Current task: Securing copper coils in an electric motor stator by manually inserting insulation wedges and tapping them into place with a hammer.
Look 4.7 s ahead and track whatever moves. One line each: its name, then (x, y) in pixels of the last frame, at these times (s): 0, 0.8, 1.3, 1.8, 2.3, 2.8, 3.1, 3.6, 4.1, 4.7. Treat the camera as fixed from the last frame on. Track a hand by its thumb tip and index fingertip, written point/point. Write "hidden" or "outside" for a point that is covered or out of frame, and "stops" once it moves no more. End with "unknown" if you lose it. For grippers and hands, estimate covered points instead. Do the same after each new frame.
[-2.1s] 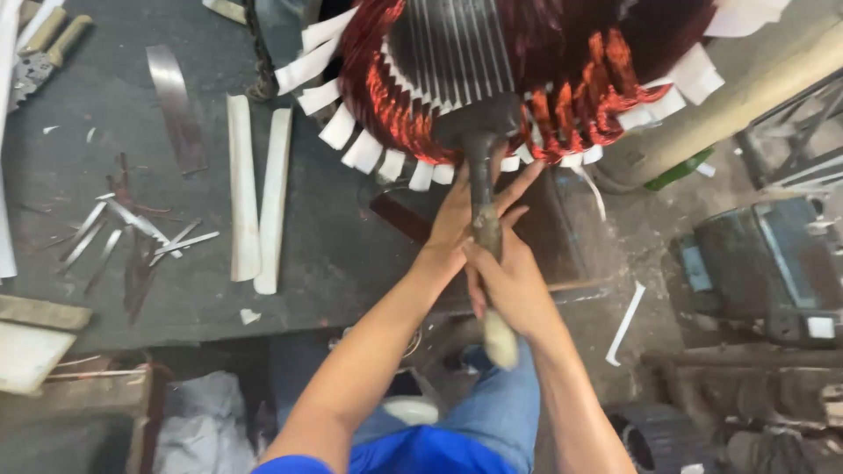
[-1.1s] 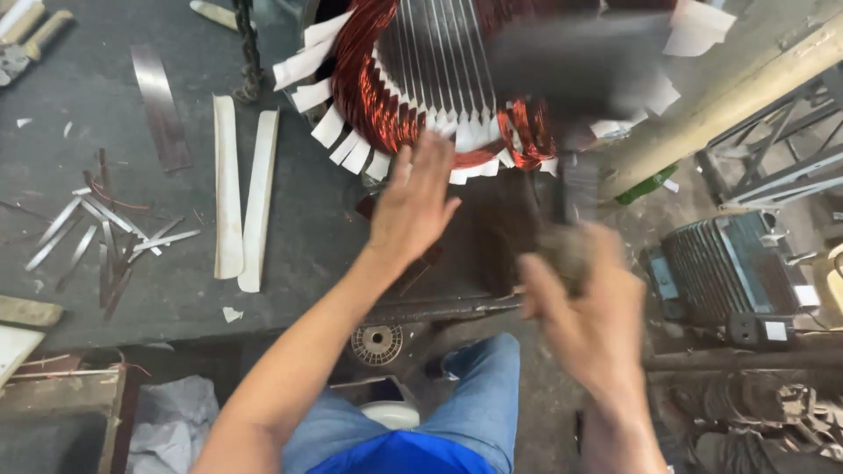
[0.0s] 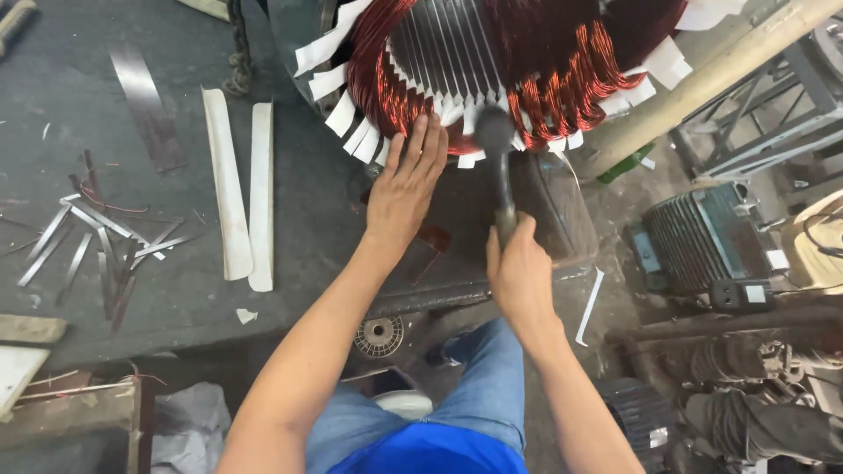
hammer with taped handle: (504, 204) (474, 264) (462, 259) (457, 264) stops
left hand: (425, 162)/(444, 129) (420, 166)/(445, 129) (412, 176)/(447, 133) (500, 186)/(513, 142) (503, 168)/(507, 140) (489, 169)/(504, 136) (466, 175)/(480, 135) (452, 170)/(457, 123) (458, 145)/(452, 127) (458, 143)/(455, 125)
right hand: (495, 235)/(519, 228) (478, 294)/(494, 275) (465, 282)/(484, 265) (528, 245)/(533, 229) (529, 178)/(539, 183) (529, 181)/(537, 182) (534, 183)/(544, 190) (540, 183)/(544, 186) (542, 184)/(545, 188) (551, 182)/(550, 185)

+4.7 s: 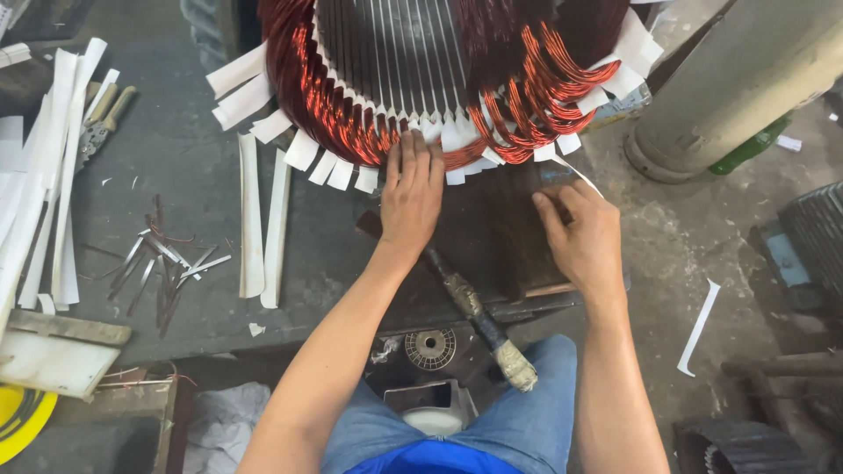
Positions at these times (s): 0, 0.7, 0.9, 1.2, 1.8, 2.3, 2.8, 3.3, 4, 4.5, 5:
white folded insulation strip: (277, 228) (277, 228) (277, 228) (277, 228) (277, 228) (277, 228) (277, 228) (277, 228) (278, 219) (345, 241) (495, 234)
white folded insulation strip: (250, 216) (250, 216) (250, 216) (250, 216) (250, 216) (250, 216) (250, 216) (250, 216) (251, 214) (327, 262) (323, 251)
left hand: (433, 162)/(430, 145) (427, 162)/(429, 144) (427, 162)/(430, 139) (427, 163)/(431, 137) (429, 164)/(432, 138) (429, 165)/(433, 137) (429, 162)/(431, 132) (426, 202)/(431, 157) (268, 278)/(264, 283) (376, 320)/(383, 313) (332, 255)/(319, 244)
right hand: (539, 195)/(541, 198) (541, 194)/(544, 197) (541, 194)/(543, 196) (541, 194)/(544, 196) (542, 194)/(546, 196) (542, 193)/(546, 196) (541, 193)/(545, 196) (536, 195)/(542, 194) (349, 326)/(343, 312) (377, 301)/(376, 271) (504, 314)/(507, 274)

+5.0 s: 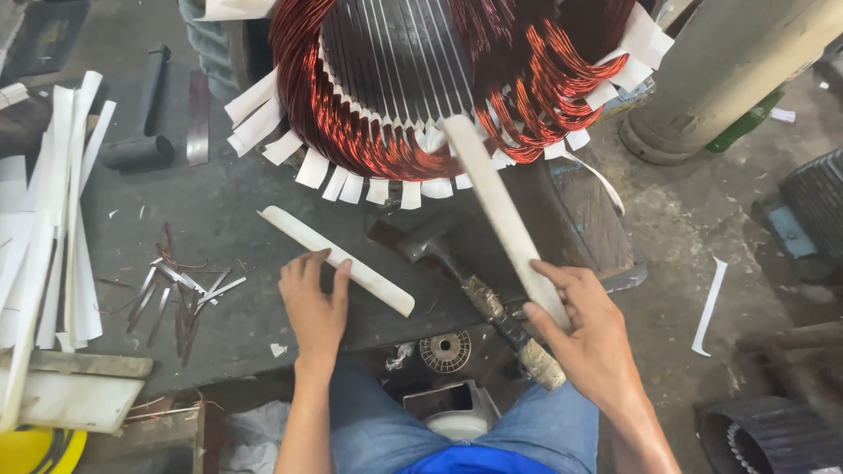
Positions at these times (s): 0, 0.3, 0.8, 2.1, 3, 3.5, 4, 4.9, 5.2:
white folded insulation strip: (511, 230) (503, 232) (469, 230) (418, 66) (406, 40) (410, 40) (420, 55) stops
white folded insulation strip: (337, 261) (334, 261) (327, 258) (324, 258) (328, 258) (330, 262) (366, 324) (376, 230) (388, 238)
left hand: (349, 265)/(334, 254) (342, 265)/(332, 259) (336, 266)/(327, 257) (334, 259)/(330, 258) (334, 263)/(328, 257) (348, 260)/(323, 268) (368, 347)/(353, 309) (400, 111)/(402, 95) (403, 118)/(408, 107)
right hand: (528, 309)/(528, 269) (526, 299)/(524, 267) (485, 276)/(487, 243) (440, 111)/(428, 106) (405, 58)/(405, 50) (422, 45)/(406, 32) (405, 138)/(403, 99) (401, 194)/(398, 210) (414, 204)/(407, 218)

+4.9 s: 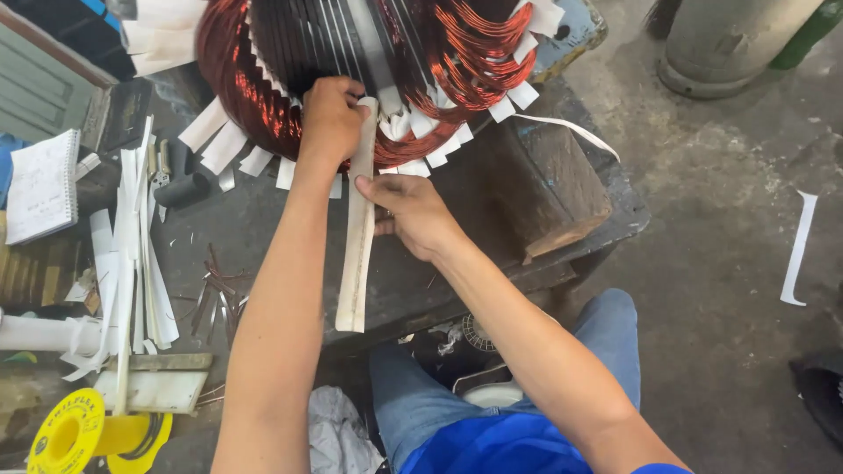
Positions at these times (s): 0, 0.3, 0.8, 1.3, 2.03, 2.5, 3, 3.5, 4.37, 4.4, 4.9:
white folded insulation strip: (373, 46) (373, 46) (373, 46) (373, 46) (373, 46) (373, 46) (384, 68) (397, 84) (389, 71) (390, 70) (382, 69)
white folded insulation strip: (358, 217) (371, 223) (388, 180) (379, 116) (372, 99) (366, 100) (377, 97) (382, 106) (388, 99) (390, 97) (384, 91)
left hand: (366, 107)/(366, 92) (372, 113)/(375, 101) (355, 97)/(365, 79) (353, 38)/(343, 11) (367, 11)/(367, 12) (361, 34)/(366, 37) (365, 45)/(369, 50) (369, 77)/(376, 69) (393, 74)/(382, 56) (392, 75)/(383, 58) (371, 48)/(371, 40)
right hand: (359, 180)/(362, 196) (370, 186)/(371, 201) (396, 173)/(398, 154) (423, 215)/(394, 183) (402, 149)/(383, 125) (396, 148)/(376, 123) (431, 143)/(391, 107) (430, 129)/(390, 106) (409, 129)/(385, 124) (412, 132)/(386, 125) (387, 135)/(381, 126)

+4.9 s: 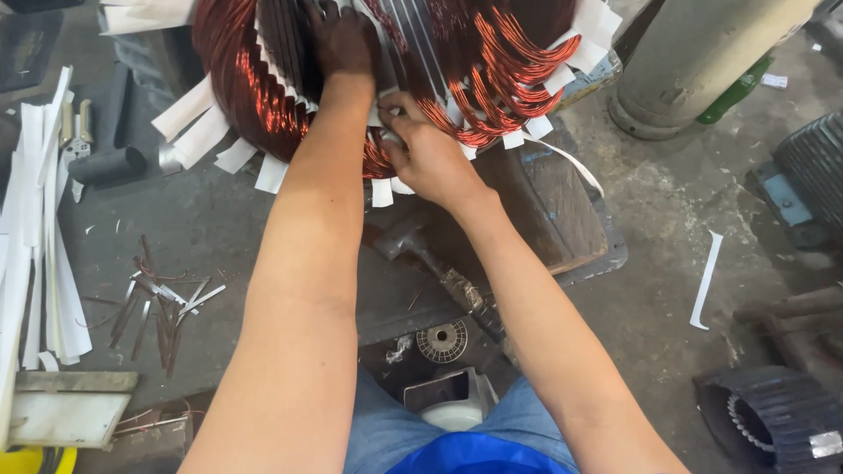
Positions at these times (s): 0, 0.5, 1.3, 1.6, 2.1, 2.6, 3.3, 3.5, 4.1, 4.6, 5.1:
white folded insulation strip: (371, 86) (373, 84) (369, 72) (370, 68) (337, 87) stops
thin white tie ribbon: (573, 161) (573, 161) (573, 161) (573, 161) (573, 161) (543, 137) (547, 162) (547, 162) (505, 149) (506, 171) (728, 182)
copper wire coil bundle: hidden hidden hidden hidden (451, 116) (455, 108) (428, 102) (426, 106) (464, 105) (456, 112) (456, 112)
left hand: (362, 36)/(362, 27) (365, 31)/(368, 41) (378, 38)/(371, 7) (381, 39)/(375, 19) (399, 132)/(414, 89) (466, 127)/(470, 104) (447, 102)/(451, 101) (451, 109)/(423, 87) (483, 122)/(470, 125) (518, 211)/(511, 205) (534, 357)/(533, 334)
right hand: (390, 140)/(382, 128) (400, 121)/(386, 116) (390, 127)/(384, 118) (389, 139)/(380, 117) (487, 196)/(484, 183) (512, 173)/(510, 158) (495, 189)/(491, 182) (494, 189)/(490, 181) (511, 161)/(505, 148) (528, 165)/(502, 160) (772, 188)/(771, 186)

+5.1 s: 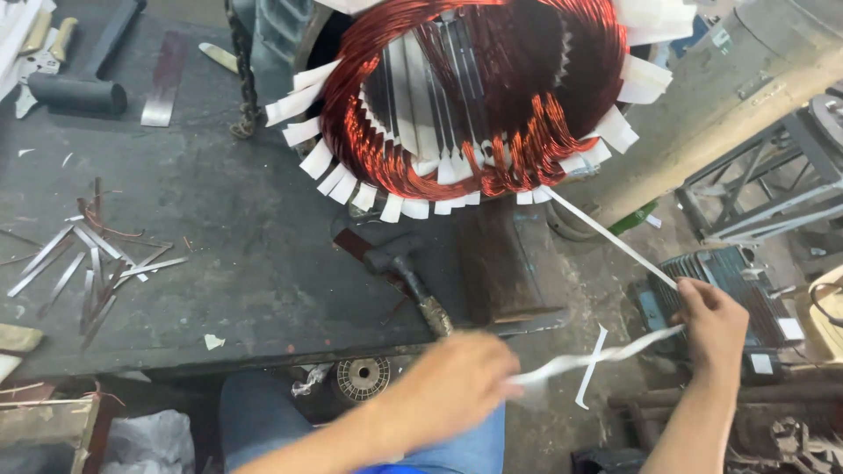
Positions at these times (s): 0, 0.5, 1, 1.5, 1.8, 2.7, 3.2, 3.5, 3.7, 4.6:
thin white tie ribbon: (659, 274) (543, 212) stops
copper wire coil bundle: (501, 161) (490, 156) (477, 176) (451, 180) (439, 185) (446, 182) (443, 182) (444, 182) (442, 180) (434, 170)
left hand: (519, 382)/(514, 364) (476, 179)/(475, 167) (469, 196)/(459, 193) (443, 208)/(450, 171) (421, 203)/(425, 176) (416, 196)/(420, 167) (408, 205)/(422, 186) (408, 212)/(419, 193) (411, 211)/(421, 195) (412, 206)/(420, 179)
right hand: (678, 288)/(676, 287) (484, 223)/(489, 205) (486, 200)/(486, 188) (465, 205)/(458, 181) (442, 192)/(450, 181) (439, 177)/(447, 170) (393, 61)/(419, 49) (391, 68)/(400, 72) (402, 96)/(406, 105) (434, 186)/(442, 175)

